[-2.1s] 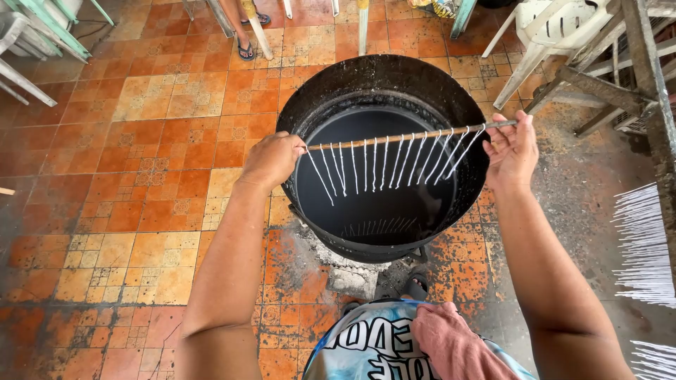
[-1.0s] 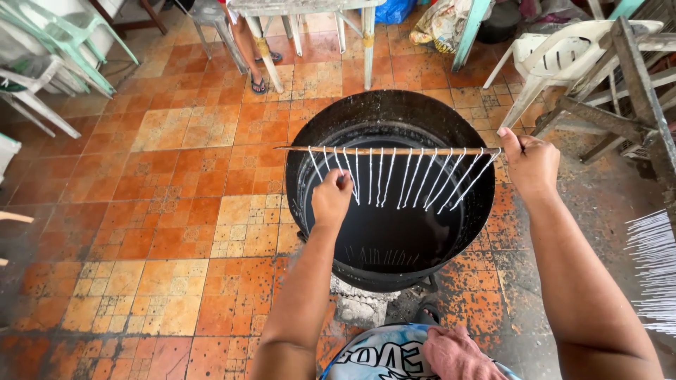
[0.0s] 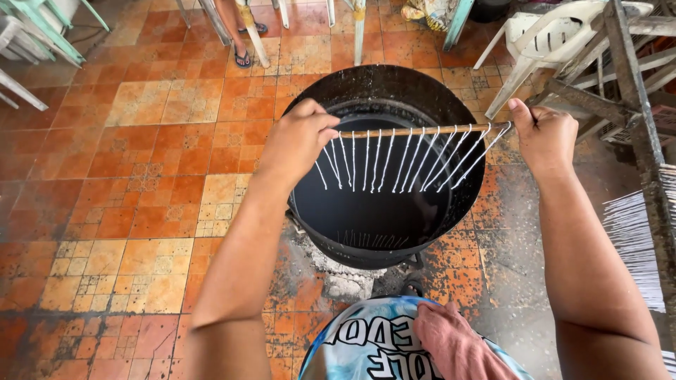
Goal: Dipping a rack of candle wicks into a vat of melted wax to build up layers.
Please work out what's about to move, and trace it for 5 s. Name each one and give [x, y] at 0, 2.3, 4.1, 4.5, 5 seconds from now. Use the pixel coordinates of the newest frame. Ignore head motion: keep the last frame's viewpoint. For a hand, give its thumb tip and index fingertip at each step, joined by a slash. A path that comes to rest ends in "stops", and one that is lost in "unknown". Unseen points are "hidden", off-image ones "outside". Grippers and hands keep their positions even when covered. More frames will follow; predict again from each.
wooden stick with hanging white candle wicks: [391, 135] [362, 132] [376, 132] [371, 145] [350, 159]
left hand: [335, 134]/[336, 122] [338, 145]/[331, 139] [354, 153]/[348, 152] [355, 164]/[349, 167] [339, 179]/[334, 179]
right hand: [513, 100]/[541, 139] [521, 125]/[543, 100] [646, 192]/outside [508, 299]/[508, 277] [455, 191]/[458, 172]

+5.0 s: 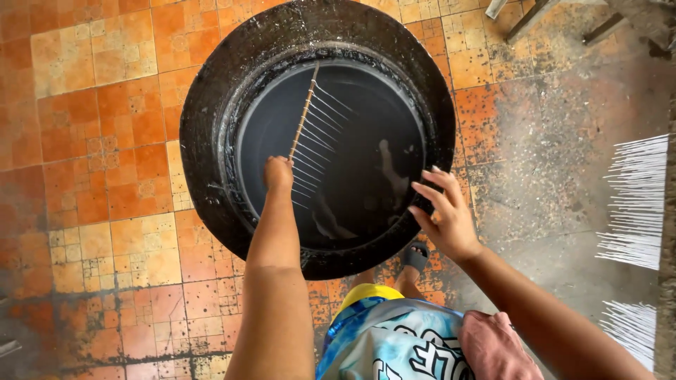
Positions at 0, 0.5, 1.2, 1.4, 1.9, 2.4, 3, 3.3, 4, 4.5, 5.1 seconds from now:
wooden stick with hanging white candle wicks: [300, 132] [301, 141] [302, 142] [301, 139] [288, 120] [250, 112] [253, 169] [255, 176] [218, 172] [218, 175] [224, 149]
left hand: [290, 161]/[285, 161] [294, 167]/[290, 166] [296, 166]/[292, 166] [294, 166]/[291, 165] [271, 144]/[268, 141] [217, 135]/[214, 129] [184, 195]/[181, 190] [183, 192]/[172, 171] [382, 151]/[378, 139] [355, 159]/[349, 145] [354, 196]/[349, 146]
right hand: [410, 206]/[412, 184] [384, 196]/[391, 180] [388, 196]/[395, 179] [388, 196]/[395, 179] [390, 197]/[395, 179] [438, 130]/[438, 106] [476, 110]/[458, 93] [465, 133]/[458, 135] [457, 132]/[447, 145] [465, 137]/[456, 149] [503, 123]/[484, 140]

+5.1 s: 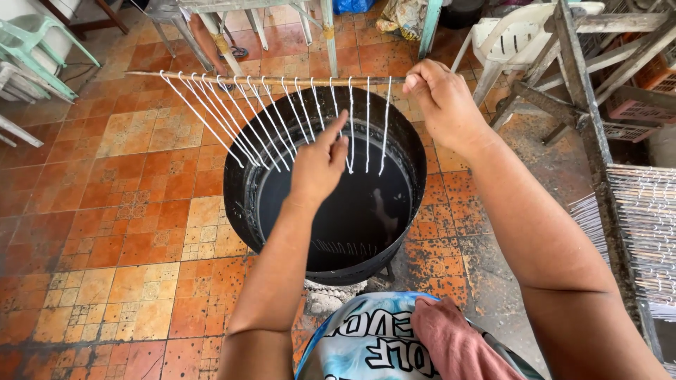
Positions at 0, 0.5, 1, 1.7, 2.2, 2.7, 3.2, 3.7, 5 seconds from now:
wooden stick with hanging white candle wicks: [280, 83] [269, 57] [273, 61] [276, 62] [276, 64] [293, 74] [313, 104] [312, 102] [310, 141]
left hand: [344, 141]/[343, 113] [348, 178]/[354, 157] [305, 140]/[293, 106] [311, 181]/[318, 169] [298, 160]/[290, 135] [289, 155]/[286, 131] [297, 133]/[297, 97] [257, 132]/[256, 99] [278, 150]/[278, 146]
right hand: [413, 76]/[409, 91] [414, 48]/[408, 64] [412, 53]/[410, 69] [418, 55]/[414, 70] [416, 58]/[412, 73] [429, 69]/[422, 81] [434, 96]/[428, 104] [438, 97]/[429, 105] [416, 121]/[416, 129]

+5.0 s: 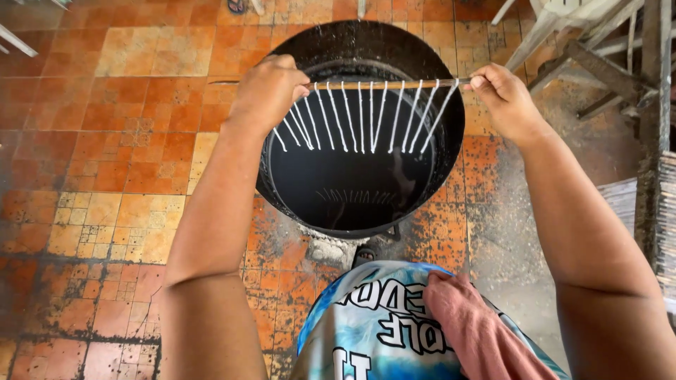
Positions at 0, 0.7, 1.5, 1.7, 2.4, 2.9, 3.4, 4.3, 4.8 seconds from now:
wooden stick with hanging white candle wicks: [343, 88] [333, 124] [327, 135] [327, 134] [331, 118] [321, 74] [333, 58] [327, 30] [319, 43]
left hand: [305, 93]/[306, 89] [316, 142]/[314, 140] [316, 154]/[313, 154] [316, 154]/[313, 154] [314, 135]/[310, 135] [298, 86]/[298, 85] [291, 61]/[290, 65] [353, 44]/[395, 9] [409, 67]/[445, 36]
right hand: [473, 77]/[469, 87] [406, 163]/[410, 158] [411, 164]/[414, 158] [411, 164]/[415, 157] [413, 163]/[416, 157] [430, 137]/[430, 130] [480, 36]/[467, 19] [484, 25]/[472, 47] [481, 38]/[470, 59]

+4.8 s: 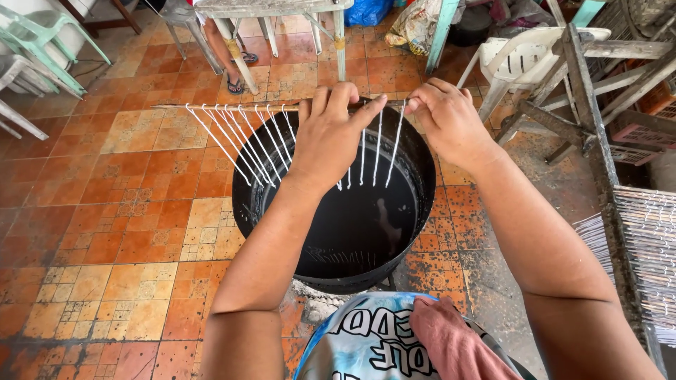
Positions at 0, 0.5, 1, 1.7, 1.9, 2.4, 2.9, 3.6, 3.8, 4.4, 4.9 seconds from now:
wooden stick with hanging white candle wicks: [290, 109] [290, 104] [287, 107] [285, 96] [281, 89] [276, 75] [297, 84] [310, 105] [309, 105] [311, 108] [314, 111]
left hand: [363, 123]/[386, 98] [285, 114]/[319, 99] [280, 116]/[308, 87] [318, 163]/[318, 124] [324, 174]/[325, 139] [324, 198]/[330, 174] [275, 183]/[274, 181] [273, 143]/[269, 108] [256, 145]/[243, 110] [213, 145]/[207, 112] [229, 144]/[226, 110]
right hand: [416, 99]/[412, 114] [424, 95]/[416, 113] [419, 94]/[413, 110] [427, 87]/[420, 104] [425, 80]/[419, 96] [426, 67]/[420, 86] [443, 74]/[434, 88] [446, 89]/[440, 103] [447, 90]/[440, 105] stops

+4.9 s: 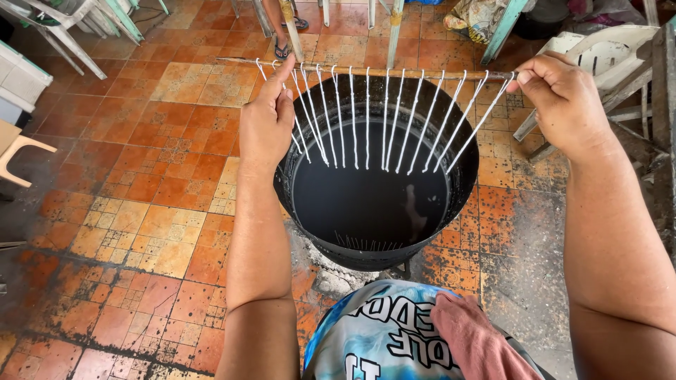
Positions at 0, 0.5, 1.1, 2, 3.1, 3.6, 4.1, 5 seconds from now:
wooden stick with hanging white candle wicks: [372, 74] [363, 98] [358, 131] [350, 163] [353, 146] [361, 73] [373, 61] [362, 89]
left hand: [285, 93]/[288, 58] [335, 105]/[335, 82] [339, 144]/[337, 140] [341, 177]/[340, 178] [341, 158]/[339, 157] [343, 83]/[340, 81] [352, 69]/[347, 72] [334, 94]/[329, 92]
right hand: [523, 73]/[512, 88] [500, 92]/[491, 107] [430, 183]/[431, 182] [419, 196]/[422, 195] [422, 199]/[426, 194] [425, 193]/[430, 187] [485, 143]/[477, 142] [503, 65]/[487, 72]

